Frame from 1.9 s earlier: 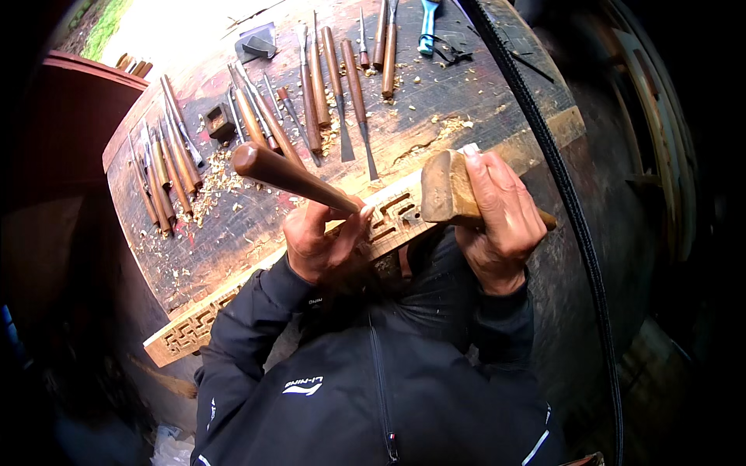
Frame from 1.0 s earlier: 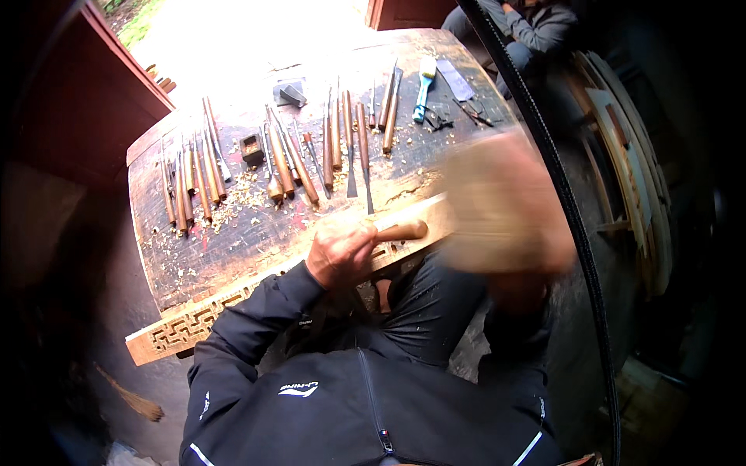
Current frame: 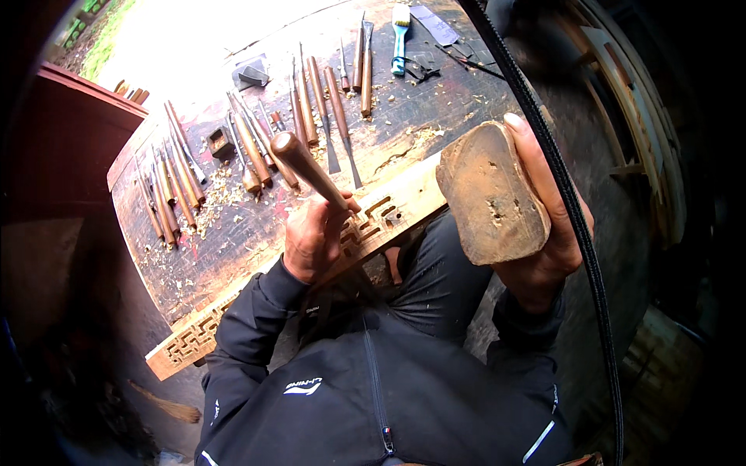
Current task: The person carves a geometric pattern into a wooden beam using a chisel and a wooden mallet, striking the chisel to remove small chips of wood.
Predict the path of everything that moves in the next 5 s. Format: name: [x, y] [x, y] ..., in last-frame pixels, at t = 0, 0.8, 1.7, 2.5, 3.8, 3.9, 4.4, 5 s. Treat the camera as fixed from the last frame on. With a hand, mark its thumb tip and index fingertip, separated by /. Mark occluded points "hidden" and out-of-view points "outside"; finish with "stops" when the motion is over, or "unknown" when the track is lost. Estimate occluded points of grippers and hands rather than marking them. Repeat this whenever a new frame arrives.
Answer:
wooden mallet: [492, 193] [456, 179] [457, 136] [431, 164] stops
narrow chisel with brown wooden handle: [324, 186] [361, 195] [268, 163] [321, 179] [346, 203] [342, 204] [227, 185] [218, 174]
left hand: [344, 210]/[344, 197] [375, 233]/[361, 197] [309, 178]/[296, 169] [297, 207]/[301, 188] [333, 211]/[324, 206] [330, 212]/[323, 205] [232, 196]/[228, 201] [240, 178]/[234, 181]
right hand: [467, 206]/[506, 127] [446, 190]/[479, 101] [456, 132]/[481, 90] [439, 172]/[428, 131] [442, 173]/[431, 130] [442, 173]/[430, 130] [440, 178]/[430, 128] [437, 169]/[428, 127]

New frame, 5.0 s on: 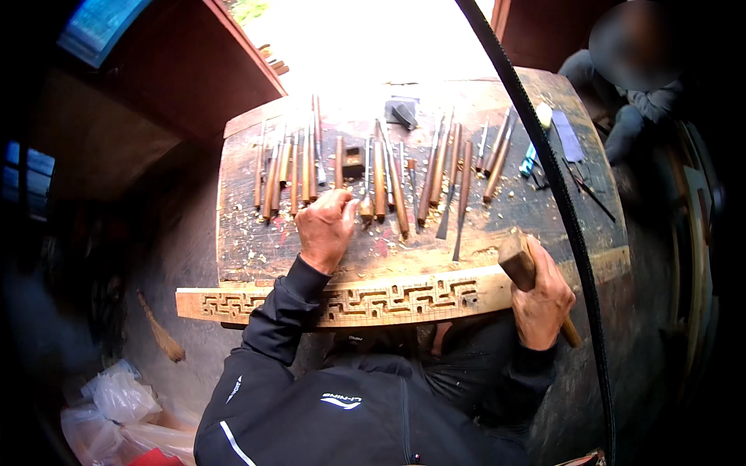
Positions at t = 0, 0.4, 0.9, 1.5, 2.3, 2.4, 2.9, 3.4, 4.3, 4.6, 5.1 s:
wooden mallet: [519, 261] [519, 263] [513, 259] [512, 259] [593, 283] [594, 289] [588, 289] [593, 290] [595, 282] [591, 277] [595, 290]
flat chisel with reddish-brown wooden handle: [463, 200] [463, 200] [463, 200] [463, 200] [500, 371] [495, 380] [496, 369] [515, 349] [530, 309] [532, 297] [534, 308]
left hand: [355, 200]/[349, 200] [428, 230]/[437, 224] [426, 239]/[446, 229] [438, 224]/[438, 221] [486, 363]/[513, 357] [486, 375]/[509, 373] [491, 376]/[513, 355] [504, 358]/[520, 331] [522, 316]/[529, 291] [525, 305]/[526, 277] [520, 308]/[522, 282]
right hand: [521, 272]/[531, 234] [524, 275]/[531, 235] [519, 275]/[526, 234] [517, 274]/[527, 233] [571, 278]/[610, 268] [571, 283]/[607, 277] [565, 284]/[601, 274] [564, 286]/[601, 280] [565, 285]/[602, 278] [565, 283]/[589, 271] [570, 285]/[587, 276]

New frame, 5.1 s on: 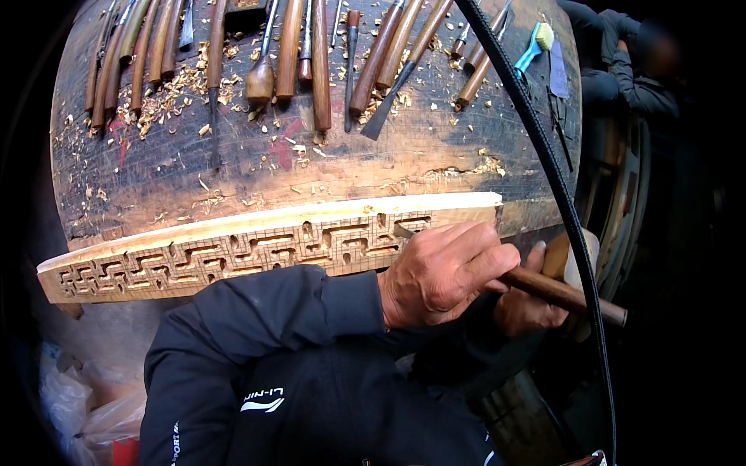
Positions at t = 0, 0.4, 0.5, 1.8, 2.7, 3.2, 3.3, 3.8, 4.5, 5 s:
wooden mallet: [569, 263] [623, 373] [622, 381] [631, 398] [579, 402] [585, 404] [584, 404] [589, 416] [576, 402] [596, 382]
flat chisel with reddish-brown wooden handle: [508, 274] [497, 288] [496, 291] [496, 305] [467, 332] [469, 329] [469, 328] [477, 323] [484, 321] [488, 302]
left hand: [494, 273]/[512, 250] [488, 307]/[504, 275] [487, 308]/[503, 275] [495, 336]/[509, 299] [472, 335]/[501, 320] [479, 348]/[506, 322] [476, 350]/[505, 323] [481, 347]/[512, 317] [488, 344]/[511, 305] [491, 326]/[508, 288]
right hand: [538, 242]/[565, 245] [612, 328]/[641, 335] [611, 330]/[642, 337] [631, 341]/[664, 348] [558, 360]/[600, 361] [566, 359]/[601, 358] [567, 357]/[600, 355] [582, 373]/[627, 388] [570, 352]/[619, 354] [604, 342]/[650, 349]

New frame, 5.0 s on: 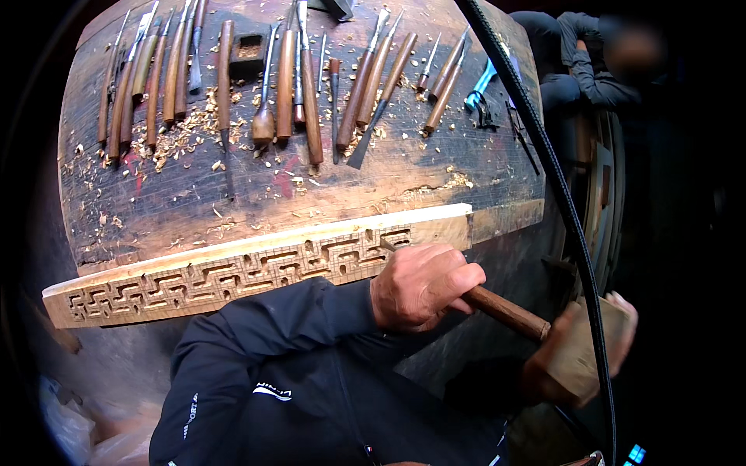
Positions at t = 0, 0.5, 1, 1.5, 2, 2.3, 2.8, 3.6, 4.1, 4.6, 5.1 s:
wooden mallet: [580, 351] [566, 348] [493, 311] [493, 308] [495, 306] [495, 305] [545, 392] [562, 395] [561, 394] [565, 398] [568, 401]
flat chisel with reddish-brown wooden handle: [469, 292] [453, 316] [447, 332] [451, 323] [452, 321] [456, 320] [461, 314] [458, 323] stops
left hand: [474, 313]/[481, 276] [464, 348]/[478, 319] [458, 355]/[473, 327] [459, 344]/[474, 313] [462, 338]/[477, 315] [460, 327]/[480, 312] [469, 333]/[481, 306] [467, 344]/[482, 321] [467, 339]/[482, 316] [461, 329]/[477, 311] [467, 334]/[481, 315]
right hand: [581, 315]/[626, 313] [537, 315]/[577, 315] [475, 303]/[510, 294] [473, 302]/[508, 290] [465, 312]/[502, 289] [472, 304]/[505, 289] [526, 348]/[560, 339] [554, 351]/[584, 354] [577, 345]/[564, 351] [556, 353]/[588, 362] [562, 361]/[603, 365]

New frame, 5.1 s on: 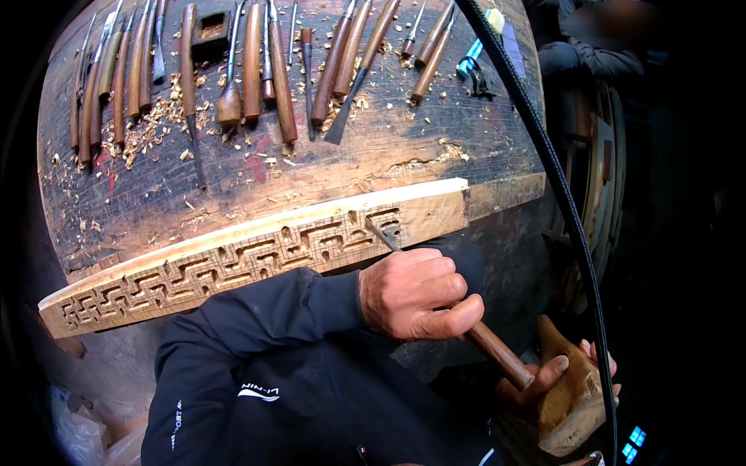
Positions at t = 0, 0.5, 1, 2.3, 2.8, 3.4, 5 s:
wooden mallet: [572, 394] [575, 389] [576, 390] [578, 372] [590, 361] [592, 356] [647, 323]
flat chisel with reddish-brown wooden handle: [455, 309] [451, 306] [453, 308] [460, 301] [461, 291] [468, 282] [481, 258]
left hand: [462, 323]/[477, 304] [463, 326]/[476, 304] [465, 330]/[478, 305] [476, 338]/[489, 304] [482, 325]/[490, 290] [490, 312]/[497, 280] [501, 284]/[502, 246]
right hand: [567, 350]/[610, 356] [567, 345]/[619, 362] [559, 339]/[595, 346] [555, 331]/[605, 341] [573, 328]/[621, 338] [578, 329]/[625, 331] [602, 268]/[632, 250]

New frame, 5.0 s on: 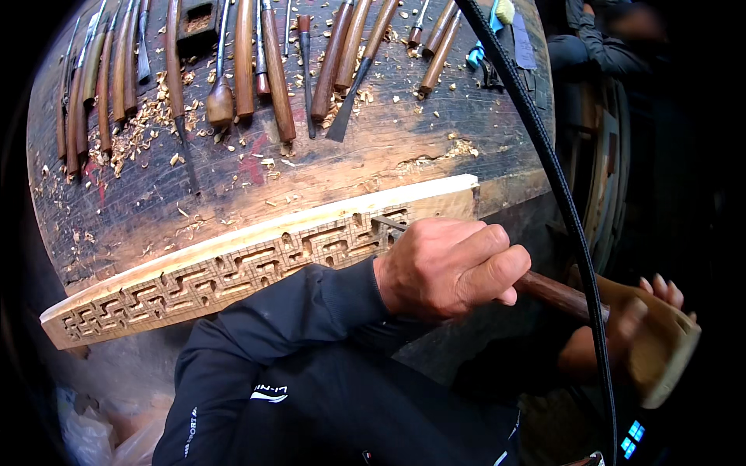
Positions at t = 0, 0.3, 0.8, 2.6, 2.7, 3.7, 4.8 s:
wooden mallet: [653, 340] [635, 350] [624, 341] [554, 340] [554, 340] [559, 384] [588, 363]
flat chisel with reddish-brown wooden handle: [495, 270] [471, 290] [480, 293] [456, 315] [457, 315] [464, 312] [474, 295]
left hand: [515, 298]/[518, 259] [494, 324]/[502, 294] [496, 325]/[507, 289] [453, 316]/[483, 303] [453, 316]/[483, 304] [464, 314]/[485, 302] [468, 293]/[490, 280]
right hand: [614, 280]/[645, 266] [622, 305]/[670, 308] [600, 306]/[653, 295] [522, 319]/[577, 301] [523, 319]/[578, 303] [575, 365]/[579, 341] [588, 332]/[638, 325]

